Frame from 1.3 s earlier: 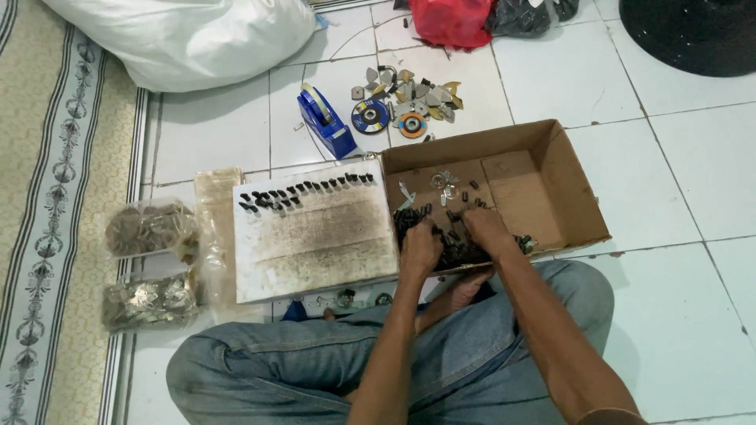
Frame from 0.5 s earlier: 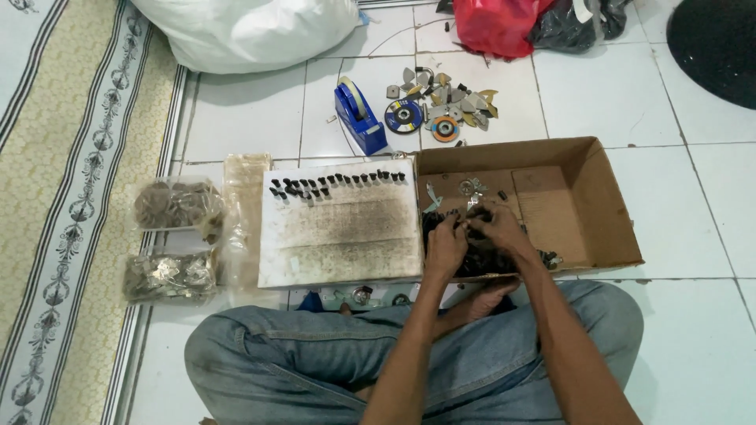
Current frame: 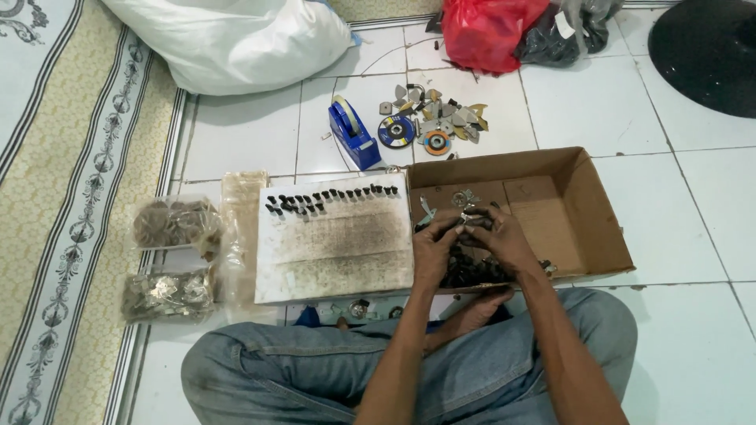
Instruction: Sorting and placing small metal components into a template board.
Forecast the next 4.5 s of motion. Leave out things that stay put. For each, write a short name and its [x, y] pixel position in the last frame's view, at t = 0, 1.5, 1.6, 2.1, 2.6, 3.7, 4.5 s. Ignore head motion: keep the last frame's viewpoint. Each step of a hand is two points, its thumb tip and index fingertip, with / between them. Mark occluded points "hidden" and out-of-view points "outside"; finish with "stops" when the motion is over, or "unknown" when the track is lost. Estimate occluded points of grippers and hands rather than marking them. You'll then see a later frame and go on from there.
small black metal component: [462, 222] [464, 226] [466, 229] [452, 224] [365, 217] [338, 205] [338, 205]
left hand: [461, 228]/[457, 220] [461, 229]/[461, 224] [462, 230]/[462, 226] [449, 227]/[450, 219] [366, 232]/[355, 221] [356, 222]/[347, 210] [460, 257]/[458, 255]
right hand: [465, 229]/[463, 213] [472, 224]/[469, 220] [471, 224]/[468, 221] [457, 228]/[460, 220] [369, 213]/[368, 205] [367, 203]/[367, 192] [478, 217]/[485, 227]

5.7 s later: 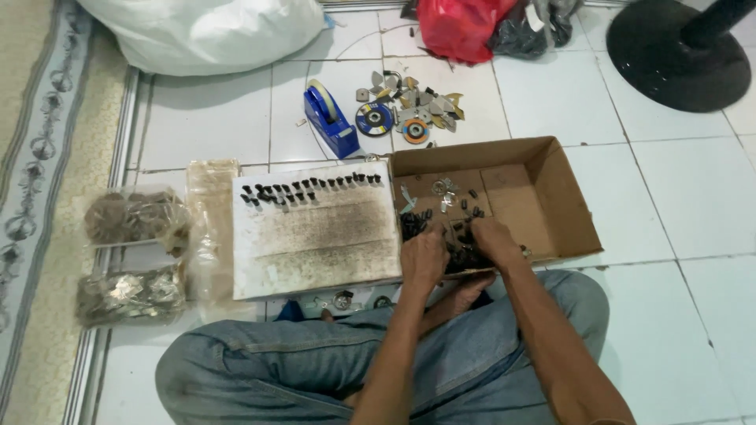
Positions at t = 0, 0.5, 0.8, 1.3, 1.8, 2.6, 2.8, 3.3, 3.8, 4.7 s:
small black metal component: hidden hidden hidden hidden [435, 211] [431, 210] [430, 210] [430, 211] [432, 211] [356, 214]
left hand: [441, 247]/[437, 234] [445, 250]/[439, 258] [444, 250]/[437, 250] [436, 234]/[440, 226] [431, 218]/[432, 207] [426, 214]/[425, 209] [425, 213]/[424, 208] [424, 215]/[423, 211] [430, 216]/[426, 211] [365, 224]/[346, 215]
right hand: [477, 228]/[478, 233] [481, 233]/[483, 240] [457, 225]/[463, 228] [452, 227]/[455, 212] [456, 216]/[454, 207] [444, 213]/[444, 204] [443, 214]/[443, 204] [444, 212]/[443, 203] [441, 213]/[438, 210] [364, 214]/[364, 202]

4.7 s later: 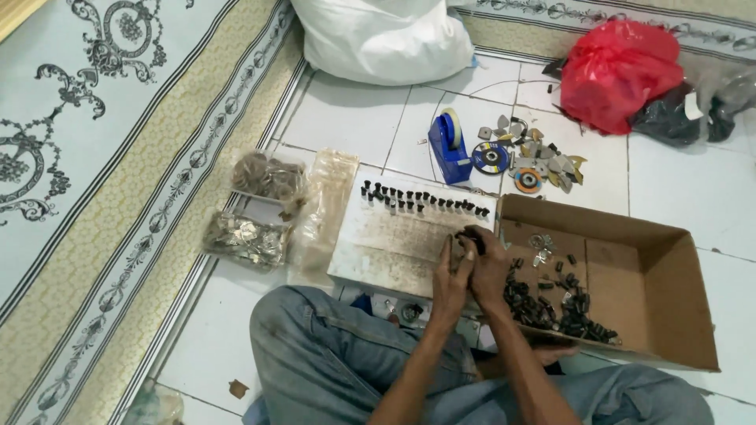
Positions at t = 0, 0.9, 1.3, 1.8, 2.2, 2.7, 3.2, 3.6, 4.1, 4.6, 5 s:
small black metal component: [459, 236] [433, 212] stops
left hand: [472, 247]/[449, 234] [447, 224]/[428, 213] [458, 232]/[439, 219] [529, 291]/[533, 279] [526, 301]/[532, 283] [533, 293]/[540, 277] [526, 297]/[536, 278] [537, 286]/[540, 280] [543, 275]/[542, 267] [547, 287]/[547, 275] [549, 286]/[551, 278]
right hand: [467, 239]/[470, 228] [436, 216]/[437, 203] [474, 216]/[477, 207] [561, 296]/[565, 293] [549, 288]/[550, 290] [544, 287]/[541, 282] [568, 274]/[567, 282] [552, 271]/[551, 283] [560, 277]/[564, 269] [555, 281]/[556, 274] [555, 280]/[556, 273]

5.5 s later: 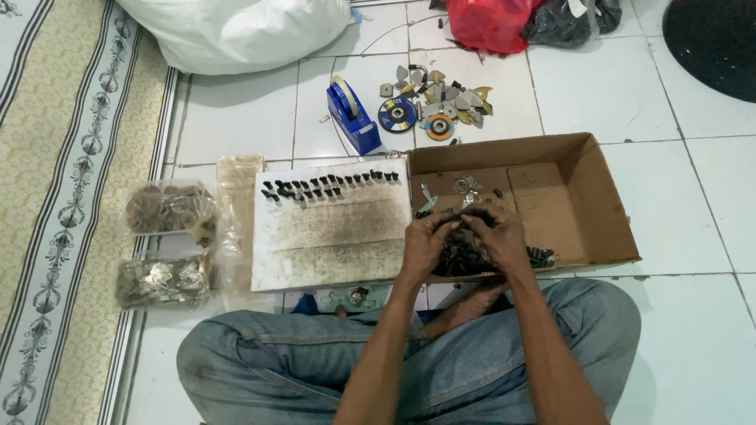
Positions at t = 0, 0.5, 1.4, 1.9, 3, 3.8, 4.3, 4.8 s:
small black metal component: [459, 216] [461, 234] [457, 230] [415, 227] [349, 194] hidden hidden hidden
left hand: [455, 225]/[457, 218] [455, 236]/[465, 231] [456, 232]/[456, 228] [408, 233]/[412, 225] [353, 221]/[343, 193] [447, 229]/[452, 214] [452, 233]/[448, 230] [453, 237]/[452, 238]
right hand: [469, 218]/[466, 211] [470, 225]/[466, 222] [463, 228]/[461, 220] [423, 231]/[424, 225] [353, 190]/[350, 178] [488, 224]/[487, 217] [474, 221]/[477, 221] [461, 228]/[461, 223]

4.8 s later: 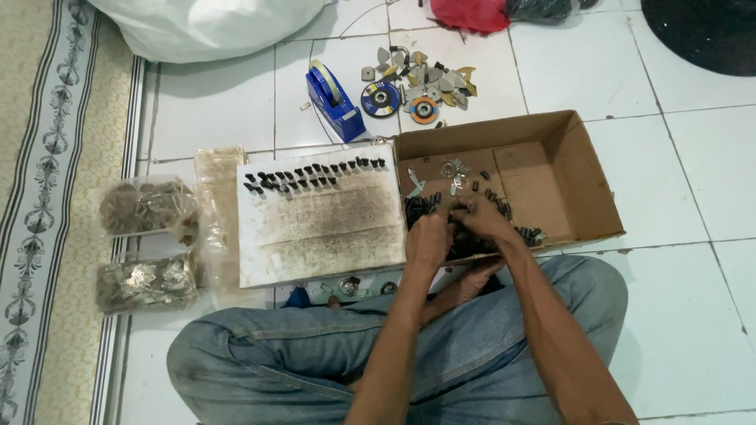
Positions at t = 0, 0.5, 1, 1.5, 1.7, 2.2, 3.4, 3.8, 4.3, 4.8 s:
small black metal component: hidden hidden hidden [440, 205] [431, 205] [419, 208] [403, 238] [380, 238] [341, 186] [339, 182]
left hand: [445, 225]/[444, 226] [443, 238]/[433, 210] [439, 210]/[441, 202] [435, 205]/[431, 197] [428, 208]/[426, 200] [413, 215]/[411, 205] [399, 242]/[397, 235] [382, 245]/[382, 240] [356, 193]/[341, 186] [354, 193]/[340, 186]
right hand: [452, 214]/[452, 209] [467, 216]/[466, 202] [460, 203]/[459, 196] [441, 204]/[448, 190] [434, 206]/[439, 200] [435, 208]/[436, 199] [411, 236]/[407, 229] [390, 241]/[386, 231] [358, 176]/[368, 157] [359, 180]/[355, 170]

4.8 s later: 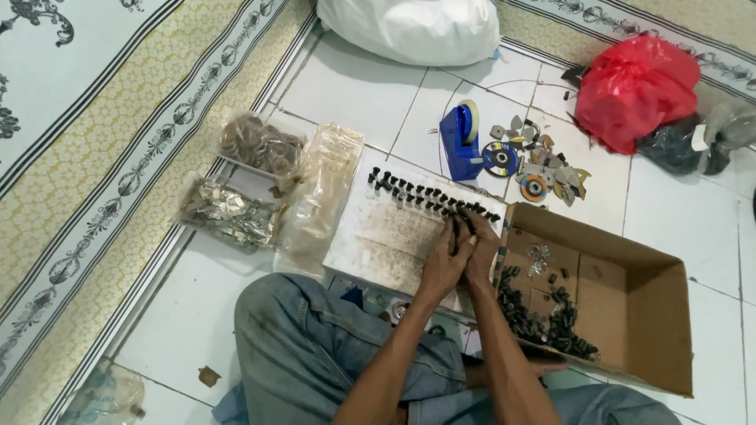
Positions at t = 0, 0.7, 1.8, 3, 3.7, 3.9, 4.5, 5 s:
small black metal component: hidden hidden hidden [543, 283] [551, 285] [554, 288] [541, 287] [492, 258]
left hand: [476, 235]/[450, 220] [524, 265]/[525, 260] [508, 301]/[515, 279] [541, 286]/[540, 274] [545, 285]/[546, 280] [546, 289]/[547, 284] [535, 289]/[536, 283] [485, 275]/[469, 249]
right hand: [465, 222]/[464, 211] [530, 263]/[530, 255] [514, 292]/[516, 278] [553, 287]/[555, 277] [561, 289]/[561, 283] [562, 291]/[563, 285] [552, 293]/[553, 283] [498, 255]/[497, 251]

